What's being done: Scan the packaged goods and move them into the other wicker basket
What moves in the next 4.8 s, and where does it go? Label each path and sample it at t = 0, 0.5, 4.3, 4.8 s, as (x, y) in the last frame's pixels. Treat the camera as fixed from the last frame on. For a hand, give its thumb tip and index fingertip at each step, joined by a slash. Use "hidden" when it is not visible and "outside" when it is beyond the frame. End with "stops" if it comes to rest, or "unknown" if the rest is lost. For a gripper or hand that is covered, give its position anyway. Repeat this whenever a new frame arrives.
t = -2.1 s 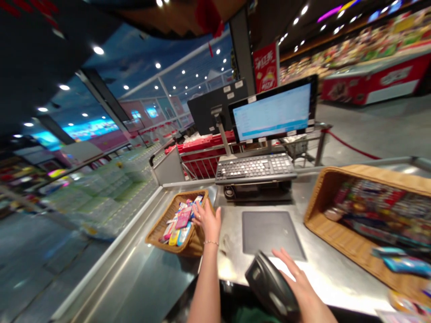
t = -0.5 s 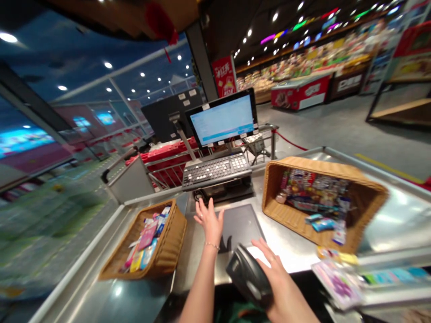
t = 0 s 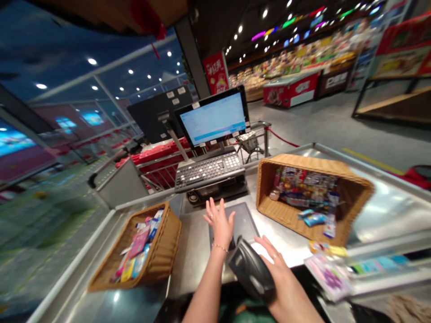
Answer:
black handheld barcode scanner: (251, 268) (266, 262) hidden hidden
left hand: (230, 212)/(223, 200) (249, 214)/(243, 200) unknown
right hand: (258, 284)/(246, 257) (270, 272)/(258, 244) unknown

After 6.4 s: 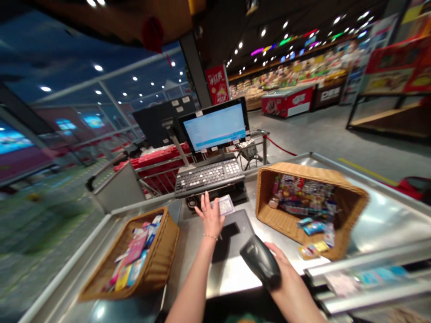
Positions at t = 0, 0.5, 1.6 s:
black handheld barcode scanner: (261, 261) (252, 264) (250, 270)
flat purple and white packet: (224, 205) (209, 207) (197, 208)
left hand: (222, 217)/(218, 201) (207, 218)/(203, 203) (195, 219)/(190, 204)
right hand: (267, 272)/(255, 252) (254, 270)/(246, 250) (253, 278)/(245, 263)

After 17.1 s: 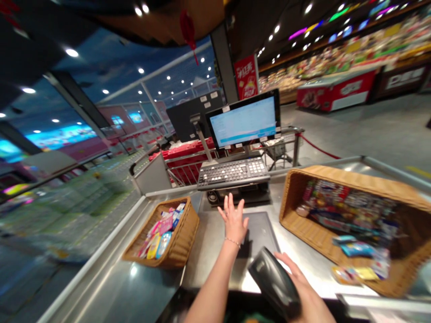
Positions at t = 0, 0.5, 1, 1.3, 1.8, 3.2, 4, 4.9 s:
black handheld barcode scanner: (275, 282) (278, 280) (281, 279) (285, 279) (288, 279) (307, 295) (322, 299) (342, 306)
left hand: (244, 219)/(243, 201) (250, 220)/(249, 202) (253, 221)/(252, 203) (256, 221)/(256, 203) (260, 222)/(261, 203) (280, 231)/(282, 211) (295, 241)/(300, 219) (317, 254)/(323, 232)
right hand: (274, 290)/(268, 268) (278, 288)/(269, 269) (282, 287)/(274, 265) (286, 286)/(277, 263) (292, 288)/(279, 263) (307, 302)/(300, 276) (321, 304)/(311, 279) (346, 311)/(340, 279)

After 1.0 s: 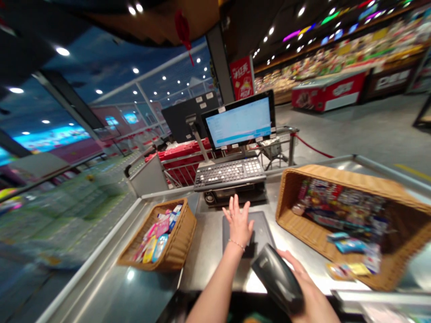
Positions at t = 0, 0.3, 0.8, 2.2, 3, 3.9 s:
black handheld barcode scanner: (277, 278) (281, 278) (285, 277) (303, 292) (317, 296) (336, 303)
left hand: (250, 221)/(249, 203) (252, 221)/(252, 203) (257, 222)/(258, 203) (276, 230)/(278, 210) (291, 240)/(295, 218) (313, 252)/(318, 229)
right hand: (278, 286)/(271, 264) (282, 285)/(274, 262) (288, 287)/(276, 262) (303, 299)/(296, 275) (316, 301)/(306, 277) (340, 307)/(334, 276)

